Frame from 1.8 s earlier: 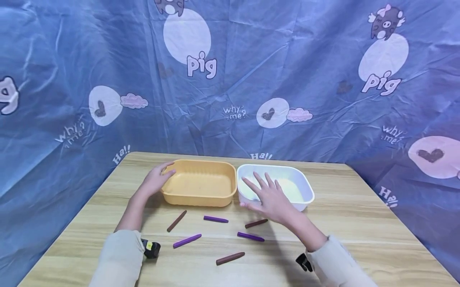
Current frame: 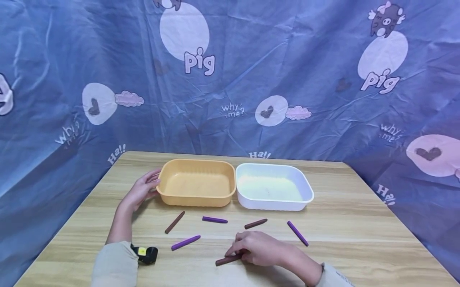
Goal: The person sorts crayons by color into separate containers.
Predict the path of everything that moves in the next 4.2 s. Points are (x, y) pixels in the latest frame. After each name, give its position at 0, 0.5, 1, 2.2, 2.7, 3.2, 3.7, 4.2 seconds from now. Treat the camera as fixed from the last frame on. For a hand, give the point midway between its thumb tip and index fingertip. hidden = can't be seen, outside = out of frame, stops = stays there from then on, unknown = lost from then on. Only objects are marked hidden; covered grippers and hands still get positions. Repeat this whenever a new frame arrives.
brown crayon: (229, 259) (230, 241) (226, 212) (214, 179) (206, 173) (201, 173) (201, 175) (202, 180)
right hand: (238, 260) (239, 244) (235, 212) (223, 180) (214, 174) (209, 173) (209, 175) (210, 180)

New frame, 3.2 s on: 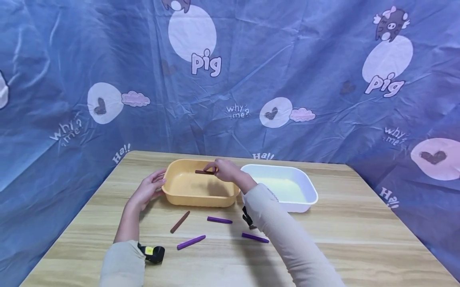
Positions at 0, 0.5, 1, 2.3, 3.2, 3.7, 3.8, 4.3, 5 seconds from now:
brown crayon: (206, 172) (206, 174) (206, 179) (204, 182) stops
right hand: (214, 172) (213, 175) (214, 180) (207, 177) (190, 208) (184, 221) stops

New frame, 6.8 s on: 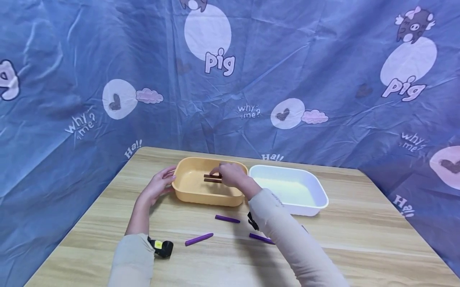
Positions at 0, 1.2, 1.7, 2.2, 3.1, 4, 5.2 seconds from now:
right hand: (220, 178) (217, 182) (227, 171) (243, 185) (274, 219) (280, 225) (276, 218)

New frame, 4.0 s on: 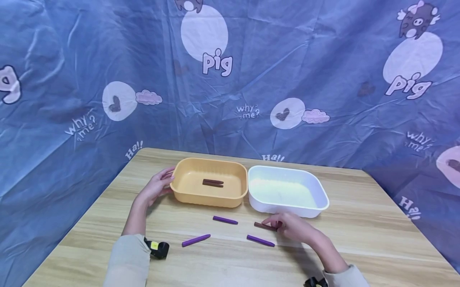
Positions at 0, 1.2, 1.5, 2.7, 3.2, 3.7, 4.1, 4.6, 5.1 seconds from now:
brown crayon: (266, 226) (265, 220) (260, 211) (225, 178) (216, 179) (212, 182) stops
right hand: (279, 229) (275, 221) (270, 214) (234, 178) (225, 180) (219, 185) (217, 186) (219, 184) (241, 176)

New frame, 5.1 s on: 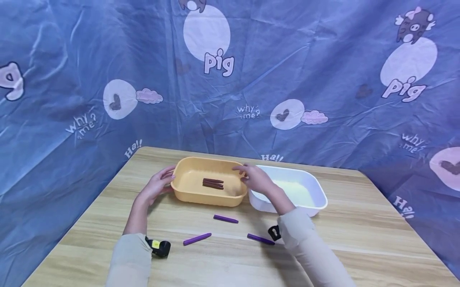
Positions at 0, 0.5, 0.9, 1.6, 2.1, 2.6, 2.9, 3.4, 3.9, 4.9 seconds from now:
purple crayon: (197, 239) (197, 239) (197, 239) (197, 239) (197, 239) (198, 238) (198, 238) (198, 235) (208, 221) (245, 202)
left hand: (176, 172) (177, 158) (194, 166) (205, 213) (202, 238) (201, 243) (201, 243) (200, 238) (209, 223) (247, 205)
right hand: (241, 175) (295, 177) (323, 185) (329, 190) stops

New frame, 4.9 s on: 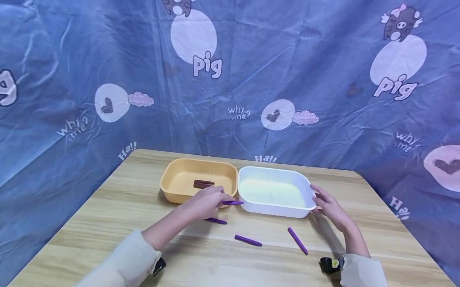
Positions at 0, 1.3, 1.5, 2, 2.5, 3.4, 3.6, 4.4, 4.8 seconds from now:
purple crayon: (232, 203) (266, 182) (267, 182) (270, 187) (269, 190) stops
left hand: (233, 206) (266, 181) (268, 182) (272, 187) (273, 188) (267, 198) (264, 207) (250, 243) (248, 242)

